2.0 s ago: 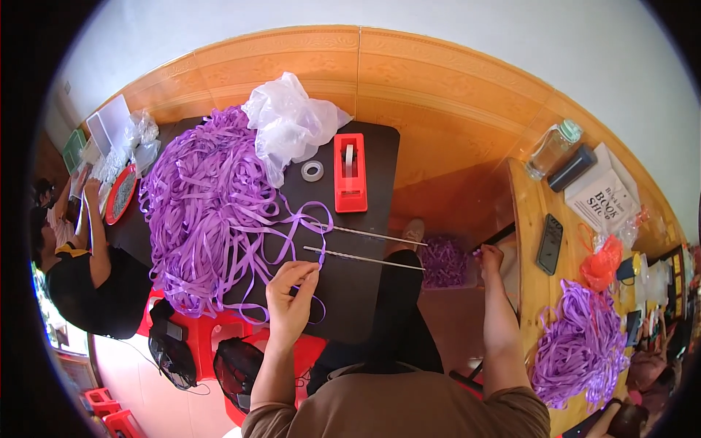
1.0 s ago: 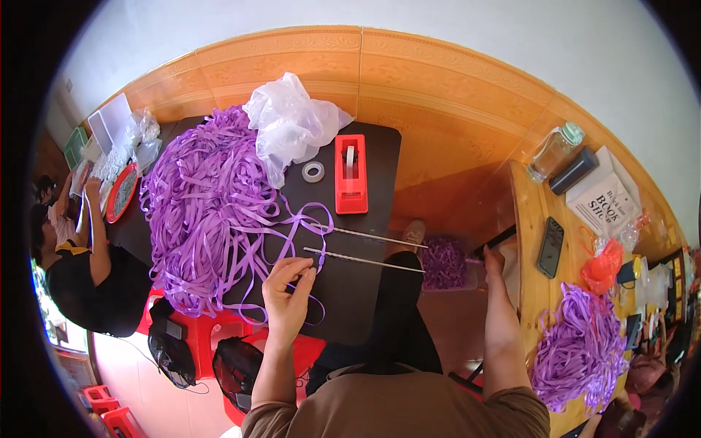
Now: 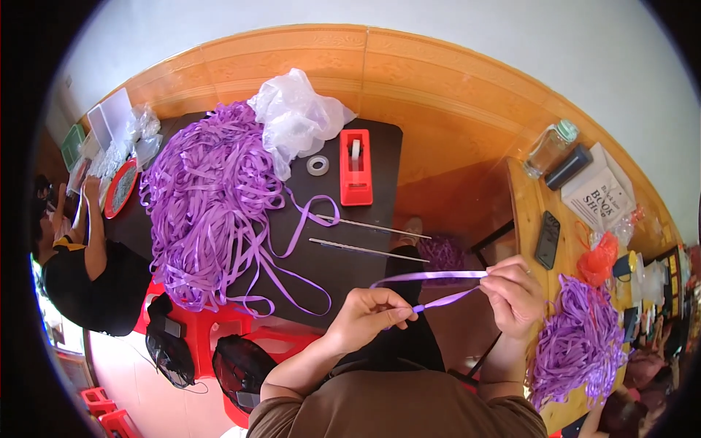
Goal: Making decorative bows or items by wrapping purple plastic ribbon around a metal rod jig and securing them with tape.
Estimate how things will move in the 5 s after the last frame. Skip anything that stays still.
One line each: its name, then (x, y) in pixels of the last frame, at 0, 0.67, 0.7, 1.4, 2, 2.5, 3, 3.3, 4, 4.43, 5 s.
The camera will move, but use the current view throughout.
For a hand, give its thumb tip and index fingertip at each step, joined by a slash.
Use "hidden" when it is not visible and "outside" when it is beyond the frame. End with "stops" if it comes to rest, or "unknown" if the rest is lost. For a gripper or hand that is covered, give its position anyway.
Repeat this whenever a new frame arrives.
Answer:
purple ribbon loop: (438, 288) (430, 317) (429, 317) (424, 264) (410, 246) (408, 277) (400, 296) (397, 298) stops
left hand: (404, 310)/(409, 311) (423, 311)/(429, 309) (424, 310)/(430, 308) (419, 277)/(425, 275) (407, 262)/(412, 255) (409, 302)/(415, 304) (392, 346)/(400, 348) (384, 351)/(390, 351) (381, 358)/(386, 358) (379, 362)/(384, 356) (380, 363)/(376, 355)
right hand: (482, 285)/(486, 279) (443, 304)/(439, 293) (442, 303)/(439, 292) (439, 240)/(437, 230) (417, 224)/(410, 216) (402, 282)/(398, 274) (392, 343)/(385, 347) (388, 347)/(381, 354) (391, 332)/(391, 333) (384, 348)/(383, 347) (386, 344)/(384, 349)

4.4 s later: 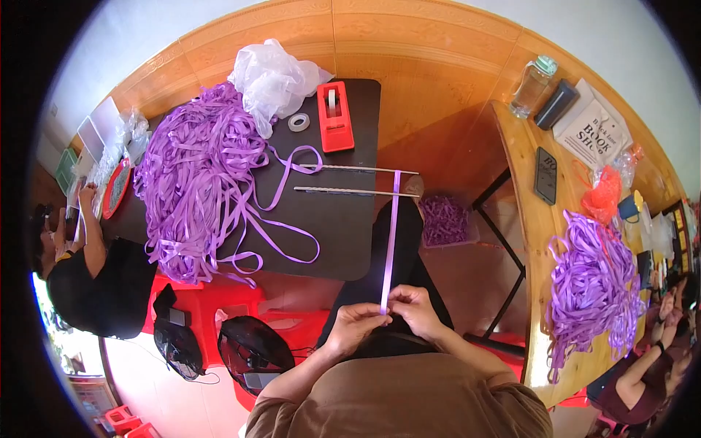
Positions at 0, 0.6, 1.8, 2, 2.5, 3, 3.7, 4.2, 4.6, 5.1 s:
left hand: (382, 318)/(387, 311) (383, 319)/(378, 311) (386, 281)/(388, 278) (389, 281)/(390, 279) (392, 293)/(392, 298) (394, 305)/(392, 312) (390, 321)/(390, 323) (389, 322)/(385, 328) (390, 321)/(386, 326) (384, 312)/(387, 315)
right hand: (387, 303)/(385, 302) (387, 296)/(385, 303) (399, 289)/(400, 290) (410, 248)/(405, 234) (397, 242)/(393, 230) (392, 249)/(390, 238) (391, 283)/(386, 271) (398, 277)/(393, 268) (389, 270)/(385, 277) (385, 317)/(389, 327)

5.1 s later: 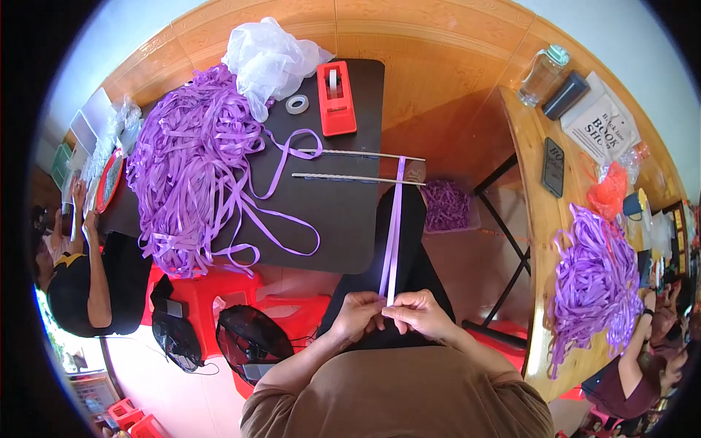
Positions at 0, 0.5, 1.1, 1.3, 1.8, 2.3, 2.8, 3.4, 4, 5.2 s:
purple ribbon loop: (393, 235) (394, 237) (393, 237) (392, 237) (394, 238) (395, 238) (393, 236) (398, 235) (398, 218) (443, 236)
right hand: (387, 310)/(391, 320) (392, 316)/(387, 312) (395, 321)/(382, 314) (398, 321)/(381, 314) (407, 232)/(392, 235) (403, 198)/(399, 198) (401, 190)/(399, 185) (404, 188)/(410, 177) (403, 189)/(409, 176) (456, 239)/(454, 228)

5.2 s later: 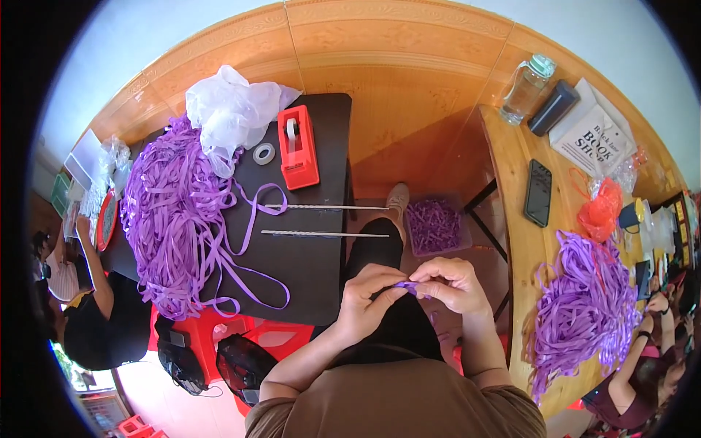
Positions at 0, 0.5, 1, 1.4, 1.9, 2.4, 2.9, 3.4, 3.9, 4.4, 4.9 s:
purple ribbon loop: (406, 287) (401, 293) (401, 304) (399, 297) (394, 299) (402, 303) (406, 294) (411, 250) (373, 225) (373, 239) (367, 271)
left hand: (402, 292)/(405, 282) (399, 302)/(401, 297) (397, 308)/(396, 303) (393, 306)/(394, 295) (399, 305)/(398, 298) (393, 312)/(396, 297) (399, 304)/(398, 297) (406, 267)/(410, 263) (373, 238)/(374, 229) (376, 252)/(379, 249) (368, 317)/(371, 316)
right hand: (420, 290)/(417, 280) (408, 297)/(401, 287) (408, 307)/(401, 302) (406, 303)/(402, 297) (411, 300)/(406, 293) (416, 303)/(408, 299) (429, 283)/(423, 276) (422, 229)/(417, 220) (371, 199)/(369, 187) (367, 234)/(365, 224) (373, 316)/(369, 315)

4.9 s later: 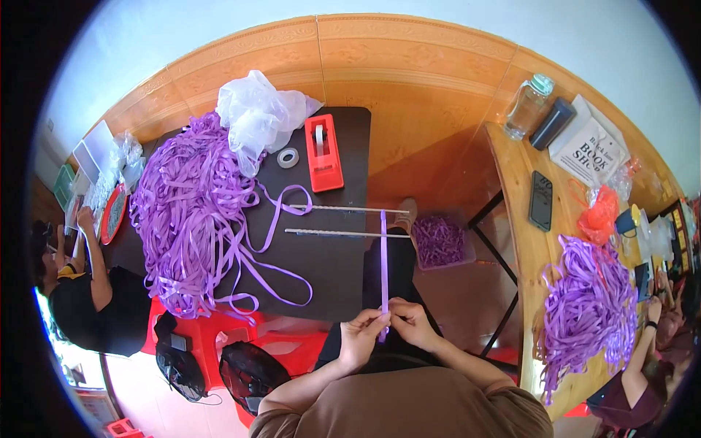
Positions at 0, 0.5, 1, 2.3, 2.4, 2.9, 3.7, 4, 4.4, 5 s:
left hand: (386, 318)/(388, 317) (377, 323)/(381, 326) (365, 337)/(369, 340) (364, 337)/(366, 322) (368, 340)/(371, 324) (381, 326)/(381, 318) (393, 279)/(393, 271) (389, 252)/(395, 247) (385, 252)/(395, 252) (386, 290)/(393, 289)
right hand: (389, 318)/(385, 317) (382, 343)/(377, 347) (380, 321)/(379, 324) (375, 336)/(378, 334) (375, 336)/(378, 334) (376, 350)/(374, 348) (392, 347)/(392, 347) (396, 345)/(392, 343) (396, 339)/(394, 335) (383, 349)/(385, 349)

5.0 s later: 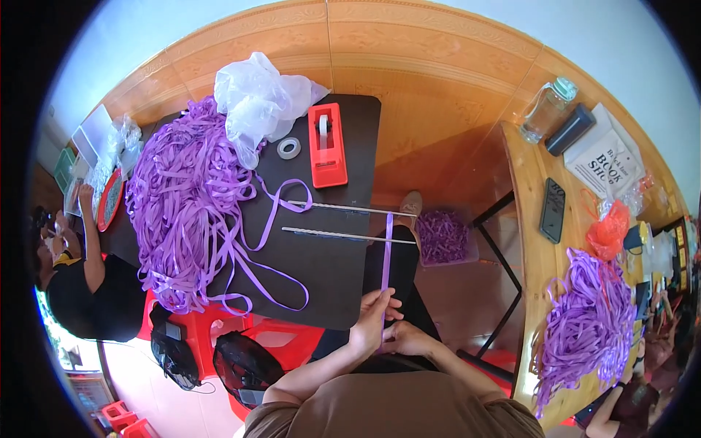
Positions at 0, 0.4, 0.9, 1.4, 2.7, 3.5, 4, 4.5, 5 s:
purple ribbon loop: (386, 276) (379, 272) (382, 273) (387, 274) (389, 234) (387, 260) (387, 262) (388, 220) (389, 227)
left hand: (385, 294)/(393, 292) (374, 300)/(382, 297) (376, 305)/(389, 305) (377, 307)/(393, 303) (389, 232)/(394, 224) (379, 305)/(388, 306) (382, 313)/(390, 316) (398, 280)/(400, 267) (389, 230)/(379, 211)
right hand: (379, 351)/(381, 351) (412, 279)/(410, 269) (386, 286)/(384, 273) (386, 282)/(385, 273) (388, 231)/(385, 236) (400, 286)/(394, 275) (389, 294)/(386, 284) (394, 202)/(395, 203) (392, 209)/(392, 216)

